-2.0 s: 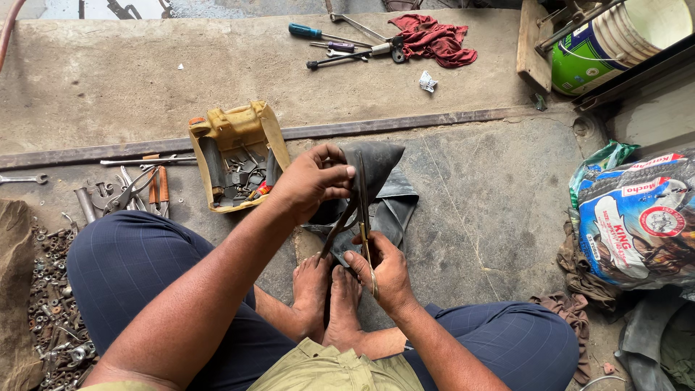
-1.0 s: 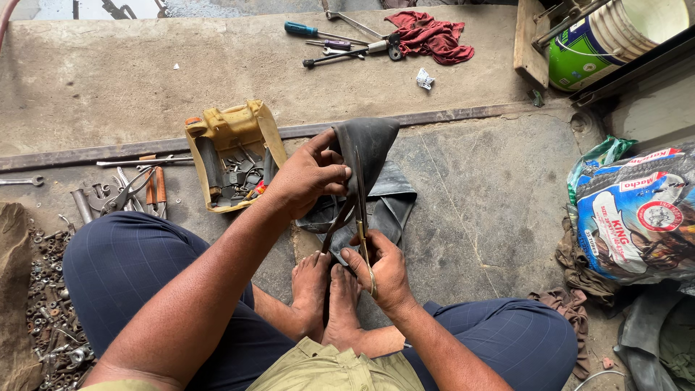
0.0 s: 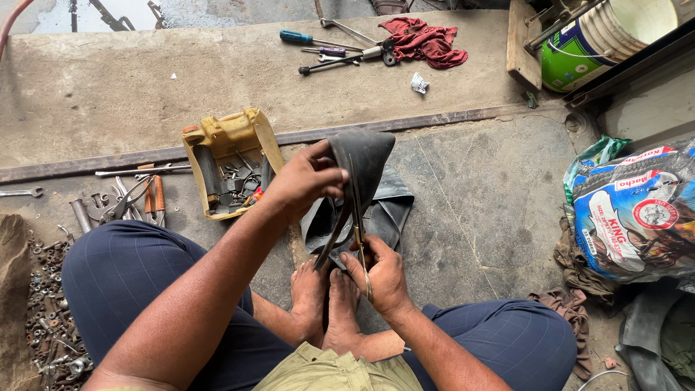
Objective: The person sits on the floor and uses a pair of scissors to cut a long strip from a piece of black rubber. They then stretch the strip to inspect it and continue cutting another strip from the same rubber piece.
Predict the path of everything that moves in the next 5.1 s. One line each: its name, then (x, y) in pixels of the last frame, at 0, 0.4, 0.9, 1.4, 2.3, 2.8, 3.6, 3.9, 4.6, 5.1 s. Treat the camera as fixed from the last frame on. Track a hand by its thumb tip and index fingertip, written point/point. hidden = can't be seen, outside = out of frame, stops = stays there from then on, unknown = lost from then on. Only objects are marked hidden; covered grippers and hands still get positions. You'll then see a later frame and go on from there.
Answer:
left hand: (345, 177)/(349, 144) (347, 185)/(352, 152) (343, 175)/(349, 146) (351, 185)/(358, 152) (353, 186)/(355, 167) (343, 179)/(339, 181) (341, 170)/(351, 157) (340, 167)/(347, 156) (347, 182)/(350, 149) (350, 185)/(354, 156)

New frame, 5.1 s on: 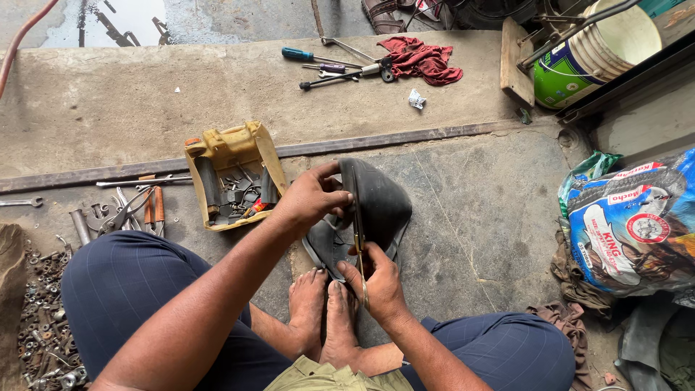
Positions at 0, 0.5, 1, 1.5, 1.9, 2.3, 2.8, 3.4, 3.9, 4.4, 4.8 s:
left hand: (349, 196)/(353, 168) (344, 190)/(347, 165) (350, 198)/(351, 170) (345, 194)/(339, 164) (346, 196)/(352, 179) (345, 194)/(344, 164) (348, 193)/(351, 186) (344, 183)/(349, 178) (348, 197)/(350, 190) (343, 183)/(349, 175) (349, 199)/(347, 168)

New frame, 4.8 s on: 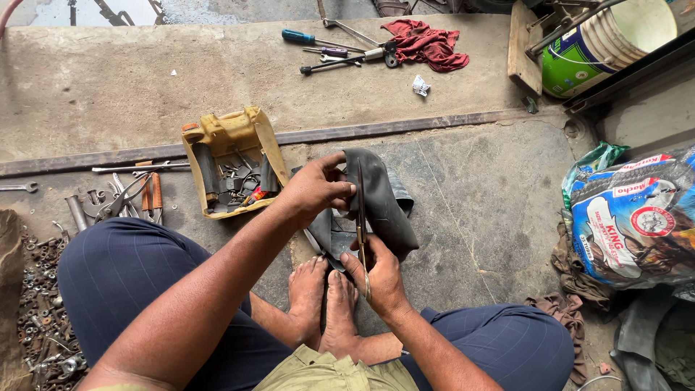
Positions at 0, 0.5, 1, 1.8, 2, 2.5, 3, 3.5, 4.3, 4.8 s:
left hand: (351, 188)/(349, 157) (346, 185)/(341, 158) (351, 192)/(352, 161) (345, 188)/(340, 161) (342, 174)/(343, 162) (345, 185)/(348, 158) (342, 176)/(337, 166) (351, 187)/(346, 183) (342, 176)/(339, 176) (340, 177)/(341, 171)

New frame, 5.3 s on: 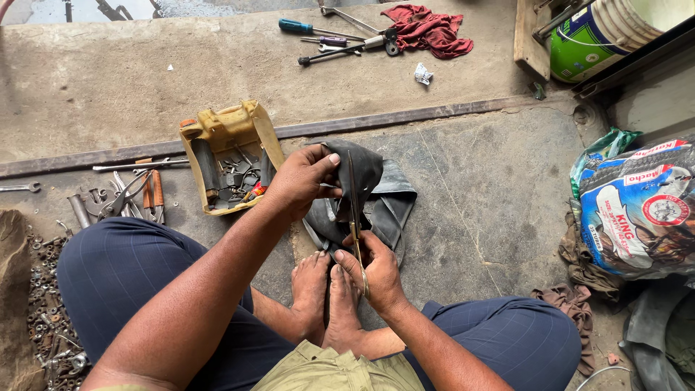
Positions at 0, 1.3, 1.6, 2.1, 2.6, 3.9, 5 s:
brass-handled scissors: (353, 225) (357, 226) (353, 227) (344, 222) (327, 228) stops
black rubber inner-tube piece: (365, 193) (369, 194) (366, 193) (359, 191) (352, 203) stops
left hand: (337, 156)/(340, 162) (342, 163)/(347, 169) (338, 153)/(340, 161) (333, 164)/(338, 167) (321, 180)/(326, 183) (316, 173)/(320, 181) (316, 174)/(317, 183)
right hand: (335, 254)/(348, 245) (339, 254)/(352, 250) (337, 255)/(350, 248) (329, 251)/(341, 241) (322, 259)/(332, 250) (324, 259)/(334, 254) (322, 258)/(332, 256)

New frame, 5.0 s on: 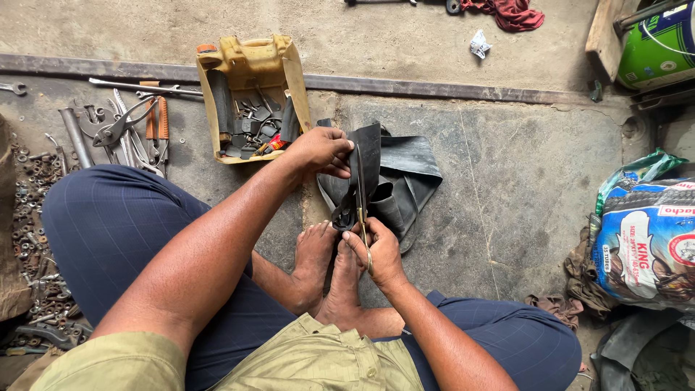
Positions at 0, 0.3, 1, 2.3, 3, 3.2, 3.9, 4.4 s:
brass-handled scissors: (362, 209) (360, 209) (366, 207) (362, 208) (382, 206) (444, 198) (508, 245) (508, 245)
black rubber inner-tube piece: (378, 180) (377, 180) (381, 182) (379, 184) (446, 181) stops
narrow black rubber strip: hidden hidden hidden (338, 201) (342, 189) (341, 166) (385, 172) (391, 188)
left hand: (350, 142)/(350, 153) (349, 141)/(347, 152) (357, 153)/(354, 162) (355, 159)/(354, 165) (350, 150)/(350, 154) (347, 133)/(345, 136) (388, 130)/(387, 137) (373, 148)/(384, 130)
right hand: (343, 234)/(353, 233) (341, 235)/(353, 234) (347, 230)/(356, 231) (346, 231)/(358, 232) (366, 219)/(382, 217) (423, 213)/(446, 213) (375, 199)/(372, 188) (419, 193)/(416, 189)

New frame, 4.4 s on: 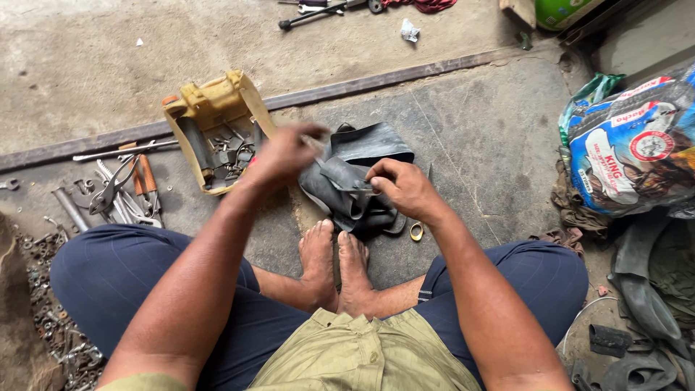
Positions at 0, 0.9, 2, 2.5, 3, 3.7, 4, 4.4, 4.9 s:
narrow black rubber strip: (347, 185) (357, 181) (363, 184) (368, 180) (359, 184) (374, 186) (364, 185) (359, 190) (373, 188)
left hand: (319, 151)/(326, 132) (357, 187)/(359, 189) (361, 187)/(364, 187) (365, 189)/(366, 195) (362, 182)/(366, 193) (372, 203)/(375, 206) (365, 192)/(364, 199) (365, 186)/(369, 192) (373, 204)/(373, 209)
right hand: (375, 182)/(371, 179) (362, 184)/(365, 174) (368, 181)/(370, 177) (376, 170)/(376, 173) (356, 187)/(360, 168) (375, 164)/(372, 170) (366, 171)/(367, 171) (360, 177)/(361, 170) (372, 168)/(370, 175)

